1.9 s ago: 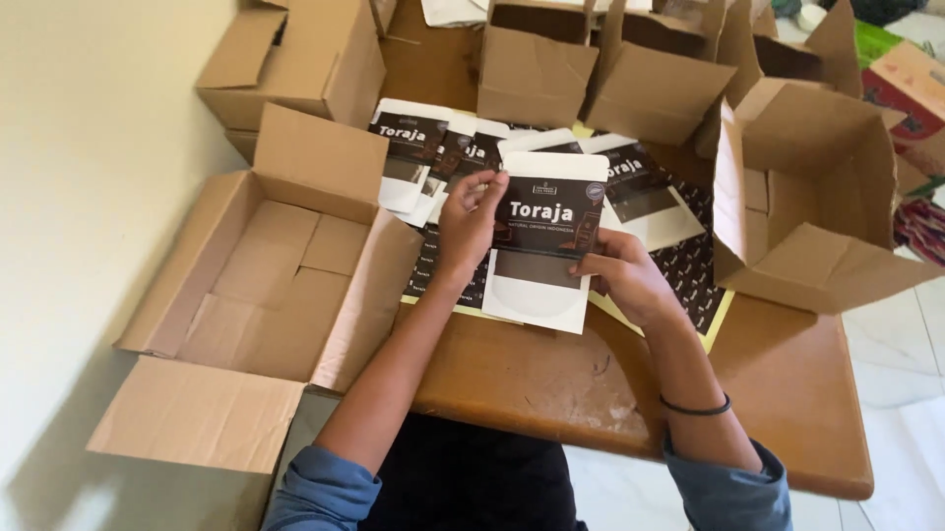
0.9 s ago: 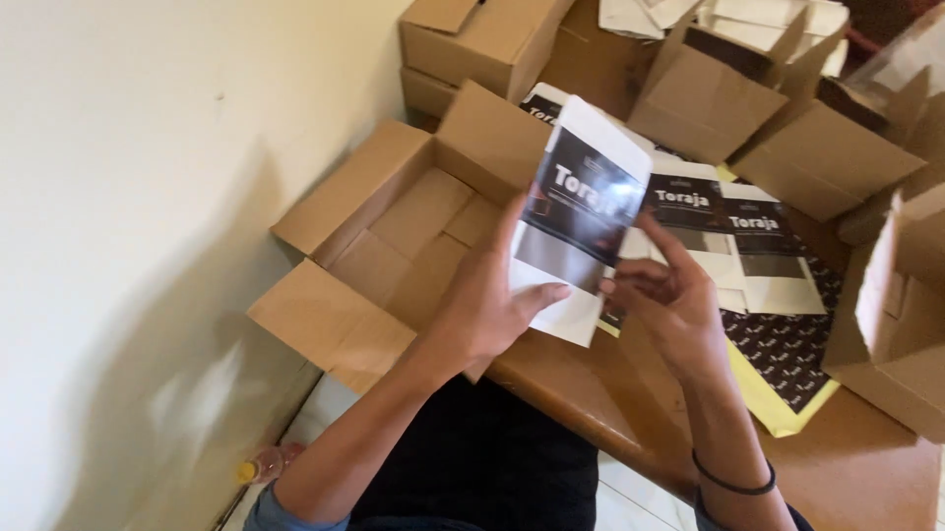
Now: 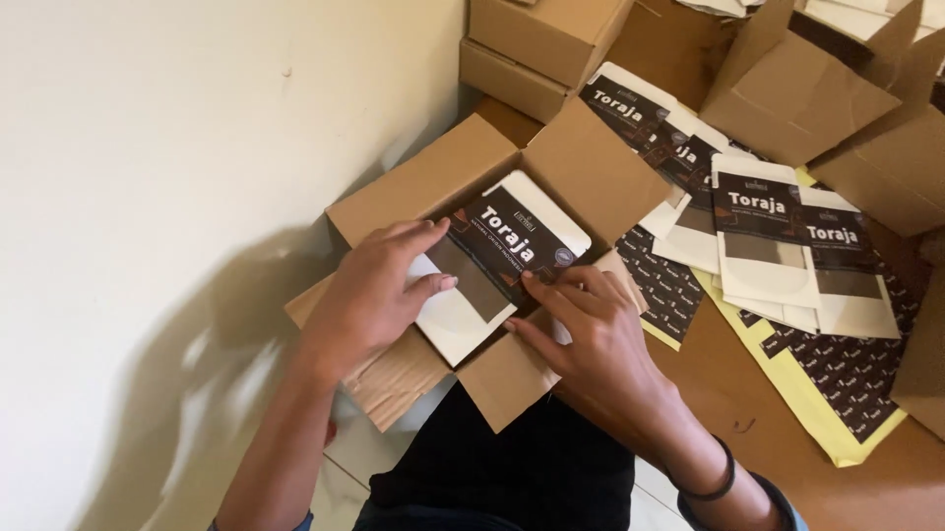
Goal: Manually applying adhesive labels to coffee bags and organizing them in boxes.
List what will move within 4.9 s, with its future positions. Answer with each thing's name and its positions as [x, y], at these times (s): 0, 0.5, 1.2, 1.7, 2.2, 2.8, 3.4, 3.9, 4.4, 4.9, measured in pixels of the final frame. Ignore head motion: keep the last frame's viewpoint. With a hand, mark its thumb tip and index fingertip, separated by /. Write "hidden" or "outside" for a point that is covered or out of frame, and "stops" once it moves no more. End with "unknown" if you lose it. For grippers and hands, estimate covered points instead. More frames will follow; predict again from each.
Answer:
Toraja coffee pouch: [490, 263] [481, 261] [474, 229] [471, 210] stops
Toraja coffee pouch: [762, 232] [762, 232] [762, 232] [762, 232] [762, 232] [788, 226] [835, 205] [839, 213] [859, 217] [836, 228]
open cardboard box: [480, 265] [477, 264] [476, 232] [471, 209] stops
left hand: [450, 282]/[451, 223] [477, 336]/[464, 274] [514, 288]/[485, 228] [742, 316]/[758, 266] [792, 233]/[795, 192] [718, 195]/[716, 191] [809, 203]/[777, 195] [806, 203]/[811, 200] [826, 248]/[814, 236] [803, 269]/[793, 244]
right hand: [515, 317]/[525, 278] [494, 322]/[514, 284] [517, 339]/[545, 246] [697, 316]/[700, 268] [779, 262]/[822, 243] [768, 257]/[831, 253] [835, 276]/[845, 245] [808, 273]/[822, 249] [819, 272]/[844, 253] [791, 268]/[811, 251]

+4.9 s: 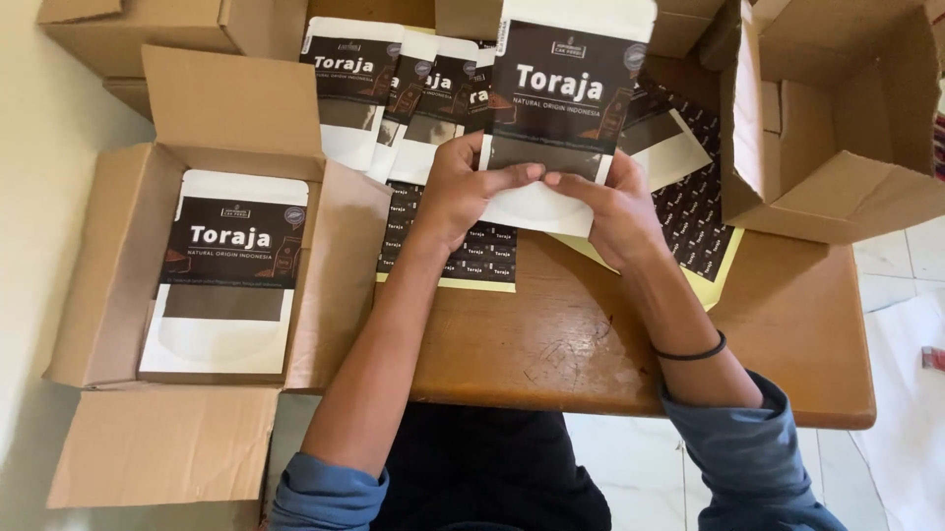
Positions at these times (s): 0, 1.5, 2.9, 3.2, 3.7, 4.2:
Toraja coffee pouch: [558, 115] [553, 156] [546, 194] [547, 205] [544, 219] [541, 229]
left hand: [546, 175]/[531, 150] [559, 169]/[539, 171] [553, 152]/[540, 153] [551, 160]/[538, 156] stops
right hand: [541, 177]/[552, 148] [551, 162]/[565, 158] [555, 157]/[568, 151] [554, 155]/[565, 158] [553, 149]/[562, 158] [546, 153]/[552, 165]

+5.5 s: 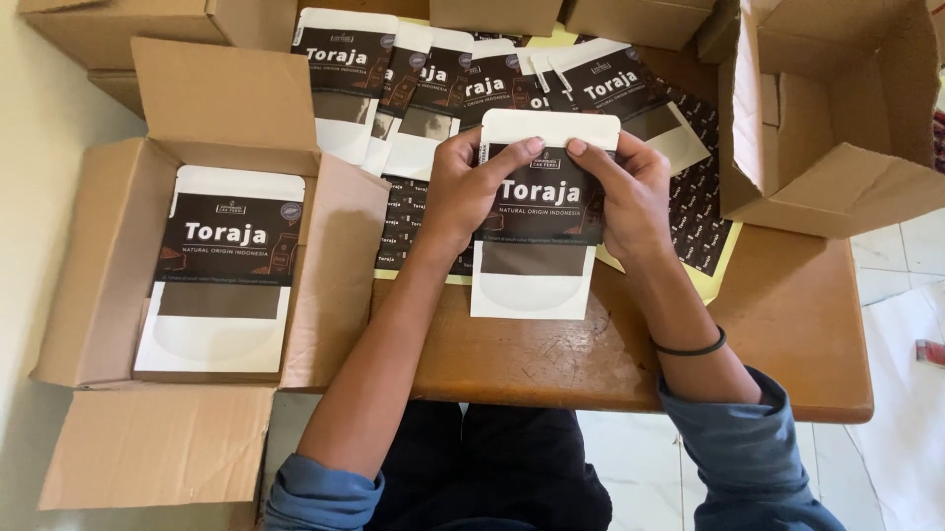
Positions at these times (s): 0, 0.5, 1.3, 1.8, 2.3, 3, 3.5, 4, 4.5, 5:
Toraja coffee pouch: [540, 214] [541, 211] [542, 212] [542, 213] [545, 219] [546, 225] [544, 217] [545, 208] [540, 188] [545, 165]
left hand: [548, 139]/[536, 144] [541, 135]/[532, 139] [508, 114]/[485, 178] [498, 110]/[482, 178] [504, 111]/[485, 180] [543, 127]/[513, 194] [549, 170]/[530, 171] [547, 127]/[544, 157] [546, 147]/[534, 146] [555, 150]/[537, 155]
right hand: [560, 135]/[570, 144] [572, 130]/[579, 143] [599, 111]/[580, 157] [616, 110]/[579, 154] [597, 118]/[567, 162] [579, 123]/[567, 165] [555, 143]/[566, 164] [591, 122]/[579, 146] [562, 157]/[576, 164] [548, 158]/[559, 157]

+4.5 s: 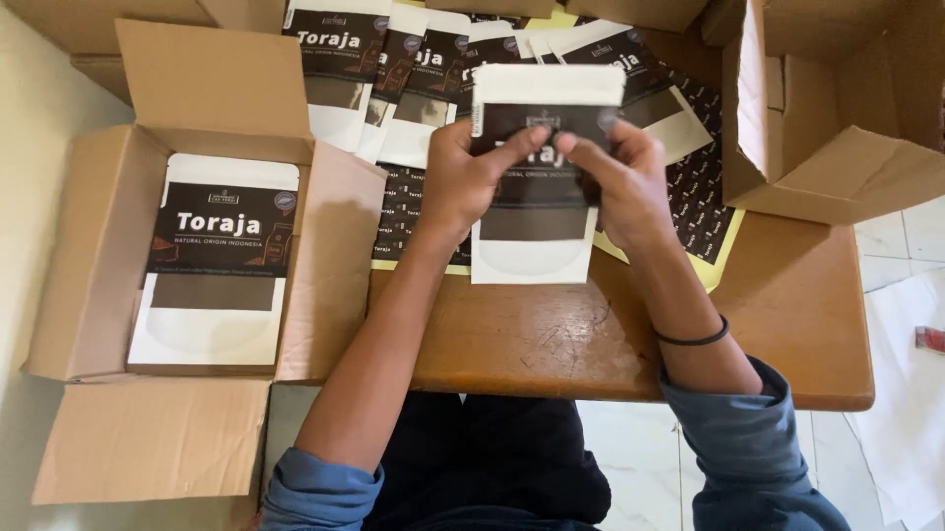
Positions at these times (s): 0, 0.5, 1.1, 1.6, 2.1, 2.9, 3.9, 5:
Toraja coffee pouch: [539, 174] [544, 150] [543, 133] [550, 121] [552, 120] [545, 113] [545, 102] [538, 69]
left hand: [545, 131]/[533, 131] [555, 134]/[535, 140] [553, 135]/[535, 145] [567, 127]/[536, 145] [569, 136]/[546, 143] [563, 133]/[542, 127] [548, 128]/[530, 115] [553, 137]/[529, 119]
right hand: [561, 142]/[576, 149] [548, 142]/[559, 141] [537, 148]/[552, 136] [544, 139]/[560, 131] [553, 140]/[564, 131] [555, 141]/[554, 129] [553, 145]/[558, 127] [542, 174]/[544, 161]

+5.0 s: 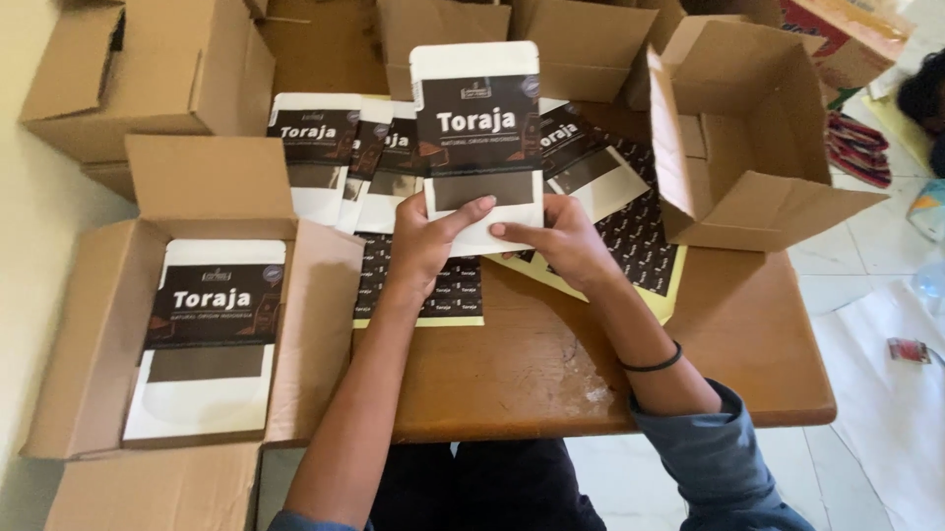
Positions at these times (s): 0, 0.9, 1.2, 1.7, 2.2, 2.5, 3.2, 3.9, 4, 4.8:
Toraja coffee pouch: [481, 149] [492, 125] [492, 123] [493, 133] [481, 124] [487, 119] [482, 113] [477, 139] [485, 139] [483, 157]
left hand: [499, 202]/[480, 188] [494, 208]/[481, 201] [495, 210]/[485, 201] [496, 201]/[487, 203] [493, 204]/[485, 200] [499, 213]/[491, 212] [487, 196]/[483, 205] [484, 200]/[473, 192] [488, 204]/[479, 192] [490, 200]/[482, 191]
right hand: [495, 233]/[497, 221] [499, 222]/[498, 208] [496, 212]/[500, 198] [498, 203]/[504, 192] [502, 211]/[504, 205] [506, 206]/[510, 202] [507, 195]/[507, 212] [497, 210]/[496, 207] [498, 208]/[499, 197] [501, 205]/[504, 190]

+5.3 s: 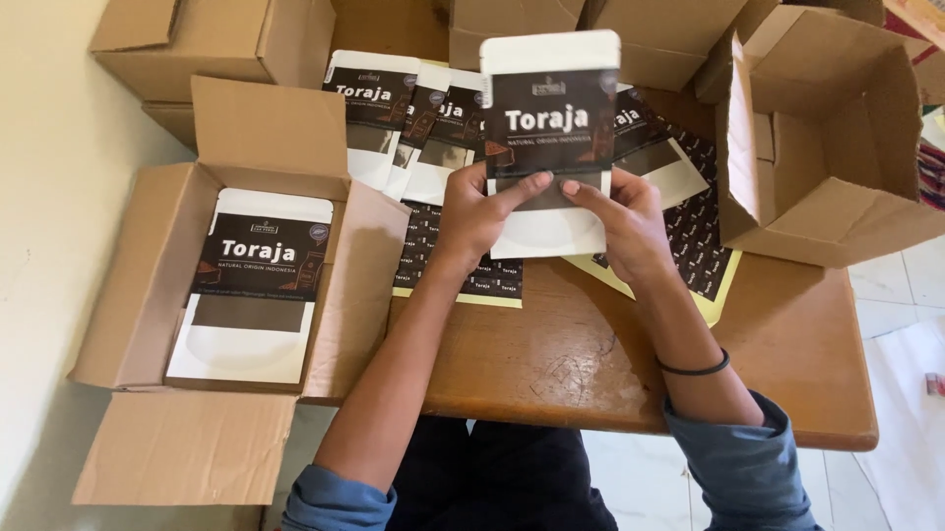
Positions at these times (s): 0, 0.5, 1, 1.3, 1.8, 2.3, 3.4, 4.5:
Toraja coffee pouch: [548, 146] [557, 157] [553, 163] [551, 162] [555, 165] [555, 176] [554, 200] [555, 218]
left hand: [551, 173]/[540, 172] [563, 178]/[548, 173] [555, 172]/[540, 171] [553, 172]/[537, 171] [559, 177]/[543, 178] [558, 182]/[542, 179] [570, 185]/[545, 200] [562, 185]/[548, 179]
right hand: [560, 185]/[565, 177] [564, 178]/[573, 175] [566, 167]/[565, 163] [564, 180]/[566, 171] [553, 188]/[556, 181] [552, 184]/[560, 182] [555, 182]/[564, 185] [567, 173]/[575, 180]

